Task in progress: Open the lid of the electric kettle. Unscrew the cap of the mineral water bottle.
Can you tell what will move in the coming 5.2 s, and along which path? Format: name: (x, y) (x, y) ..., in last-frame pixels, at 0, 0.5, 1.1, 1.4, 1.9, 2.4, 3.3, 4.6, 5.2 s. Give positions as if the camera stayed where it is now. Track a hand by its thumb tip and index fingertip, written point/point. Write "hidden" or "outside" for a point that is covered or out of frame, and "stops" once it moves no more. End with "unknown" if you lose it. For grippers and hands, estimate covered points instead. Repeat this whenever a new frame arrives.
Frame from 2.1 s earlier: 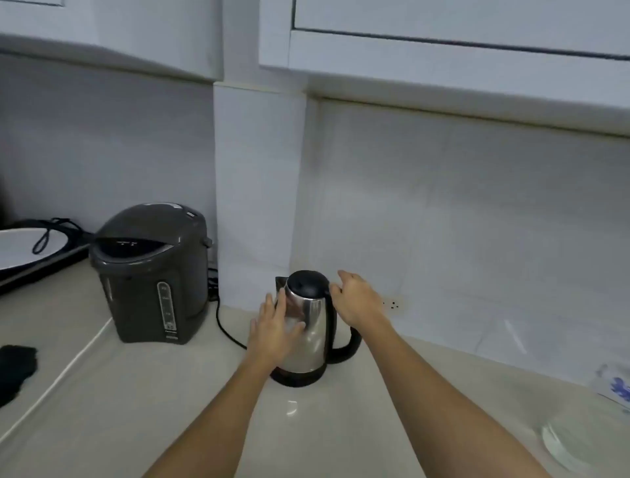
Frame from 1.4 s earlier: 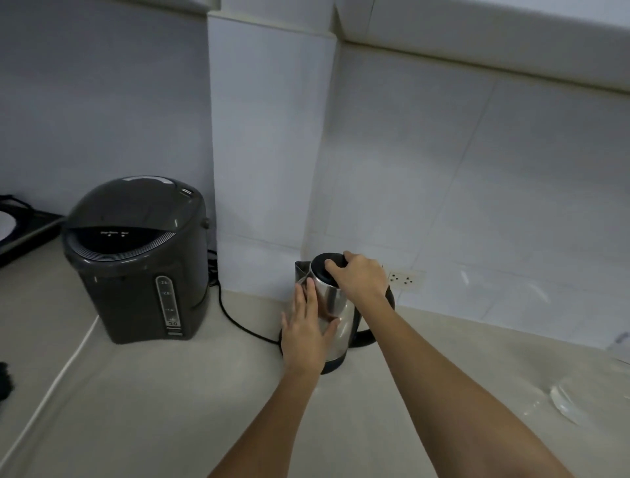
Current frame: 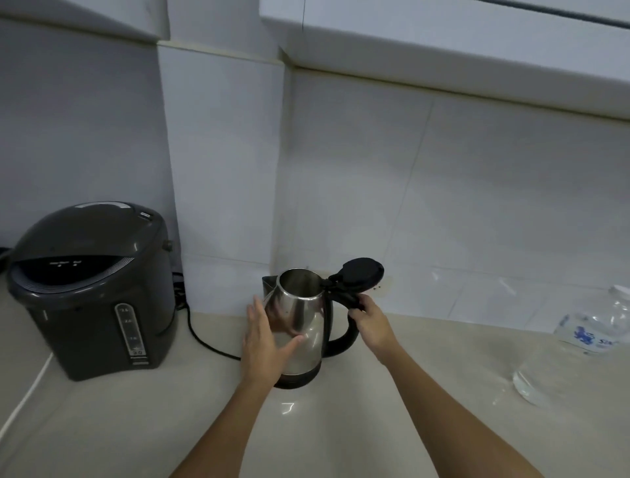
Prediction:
stainless steel electric kettle: (298, 330) (301, 323) (395, 319) (430, 351) (440, 368) (441, 375) stops
clear plastic water bottle: (569, 350) (569, 350) (569, 350) (569, 350) (569, 350) (569, 350) (570, 351) (447, 430) (401, 429)
white bottle cap: (620, 292) (620, 292) (620, 292) (620, 292) (620, 292) (620, 292) (620, 292) (514, 350) (457, 363)
left hand: (305, 336)/(256, 296) (305, 329)/(268, 298) (402, 325)/(361, 300) (437, 356)/(395, 330) (446, 379)/(399, 345) (459, 342)/(424, 313) (619, 351)/(563, 312) (502, 439)/(466, 395) (452, 440)/(420, 392)
right hand: (353, 310)/(348, 299) (350, 306)/(354, 305) (445, 300)/(446, 299) (476, 330)/(477, 330) (485, 354)/(484, 351) (555, 342)/(537, 326) (625, 296)/(614, 284) (484, 347)/(514, 353) (438, 363)/(424, 332)

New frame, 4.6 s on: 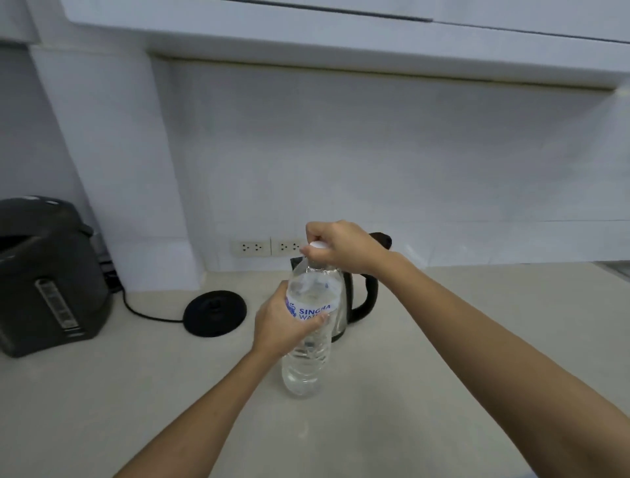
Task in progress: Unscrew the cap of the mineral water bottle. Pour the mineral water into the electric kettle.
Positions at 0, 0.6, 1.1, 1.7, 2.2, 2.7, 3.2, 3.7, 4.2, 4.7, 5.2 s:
clear plastic water bottle: (310, 325) (283, 336) (284, 335) (282, 330) (278, 330) (273, 321) (253, 282) (238, 277) (232, 275) stops
white bottle cap: (319, 246) (280, 261) (282, 260) (292, 241) (361, 370) (367, 386) stops
left hand: (328, 314)/(307, 291) (299, 324)/(275, 296) (297, 327)/(272, 296) (295, 329)/(269, 297) (314, 338)/(255, 314) (302, 328)/(256, 307) (272, 300)/(249, 260) (254, 291)/(251, 246) (244, 288)/(250, 243) (242, 289)/(250, 243) (240, 286)/(248, 241)
right hand: (303, 250)/(323, 250) (265, 263)/(264, 248) (283, 262)/(281, 258) (293, 250)/(284, 240) (360, 371)/(367, 377) (368, 339)/(371, 337) (365, 281)/(372, 244) stops

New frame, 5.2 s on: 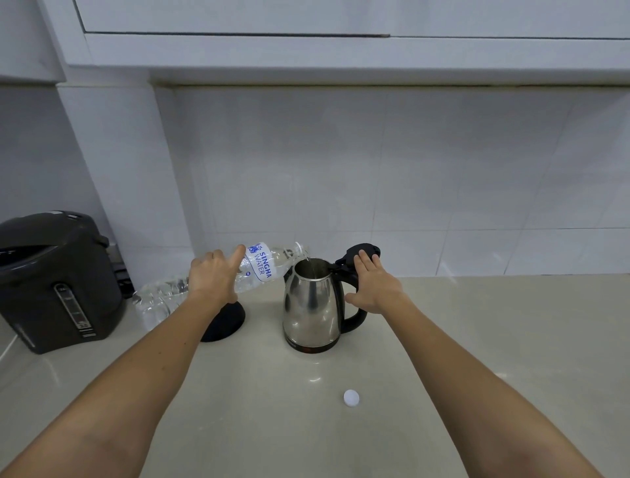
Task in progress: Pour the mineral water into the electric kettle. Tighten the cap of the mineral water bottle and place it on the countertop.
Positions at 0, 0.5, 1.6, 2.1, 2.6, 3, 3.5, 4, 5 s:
clear plastic water bottle: (219, 281) (219, 280) (214, 274) (220, 278) (245, 299) (258, 327) (251, 336) stops
white bottle cap: (351, 397) (351, 397) (351, 397) (351, 397) (351, 397) (347, 390) (316, 345) (242, 268) (239, 268)
left hand: (225, 293)/(235, 250) (223, 291)/(235, 250) (220, 284)/(230, 245) (226, 288)/(234, 246) (263, 304)/(234, 271) (283, 338)/(246, 304) (277, 353)/(235, 321) (274, 358)/(233, 320) (273, 359)/(234, 320)
right hand: (348, 294)/(359, 253) (348, 294)/(358, 252) (348, 294)/(359, 254) (348, 295)/(359, 254) (343, 304)/(342, 272) (343, 398)/(342, 378) (316, 347)/(316, 343) (244, 275)/(243, 259) (234, 276)/(259, 269)

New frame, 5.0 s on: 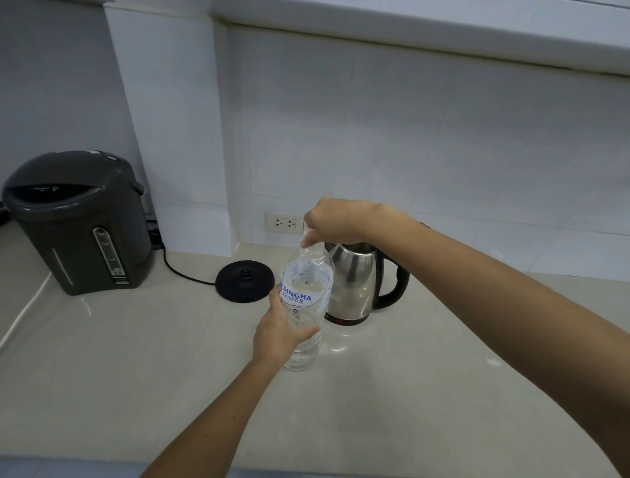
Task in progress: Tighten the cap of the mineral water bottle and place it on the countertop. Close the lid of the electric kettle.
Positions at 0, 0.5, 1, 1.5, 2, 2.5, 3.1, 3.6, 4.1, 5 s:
clear plastic water bottle: (304, 303) (306, 305) (307, 303) (319, 303) (450, 266) (476, 272) (481, 275) (480, 280) stops
white bottle cap: (312, 235) (311, 238) (312, 237) (339, 236) (484, 194) (506, 216) (519, 222) stops
left hand: (320, 328)/(282, 286) (320, 328)/(282, 289) (317, 338)/(295, 295) (315, 354)/(300, 316) (452, 317)/(427, 287) (478, 309)/(454, 289) (472, 311)/(456, 286) (402, 292)/(404, 281) (358, 273)/(332, 251) (356, 280)/(325, 251)
right hand: (301, 243)/(323, 238) (310, 245)/(317, 233) (293, 251)/(316, 239) (306, 279)/(328, 242) (456, 237)/(463, 200) (489, 247)/(496, 227) (495, 251)/(504, 229) (485, 245)/(511, 226) (416, 240)/(418, 229) (346, 236)/(349, 228)

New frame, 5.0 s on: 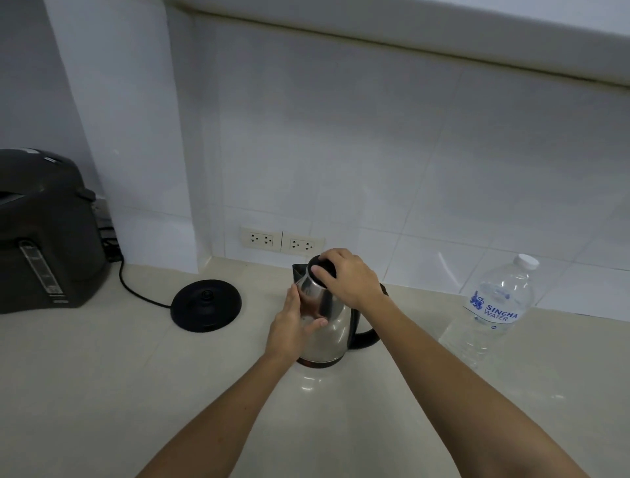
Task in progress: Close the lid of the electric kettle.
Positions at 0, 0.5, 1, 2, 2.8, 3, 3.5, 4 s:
stainless steel electric kettle: (324, 317) (323, 315) (322, 313) (311, 303) (210, 271) (208, 271) stops
left hand: (326, 318)/(293, 279) (324, 319)/(292, 280) (321, 321)/(291, 283) (316, 310)/(284, 277) (199, 270)/(178, 239) (198, 270)/(172, 238) (200, 279)/(173, 240) (201, 280)/(168, 245)
right hand: (314, 266)/(322, 255) (328, 259)/(331, 253) (338, 263)/(346, 253) (362, 294)/(367, 285) (250, 261)/(257, 255) (247, 259)/(254, 251) (246, 259)/(249, 247) (247, 259)/(254, 228)

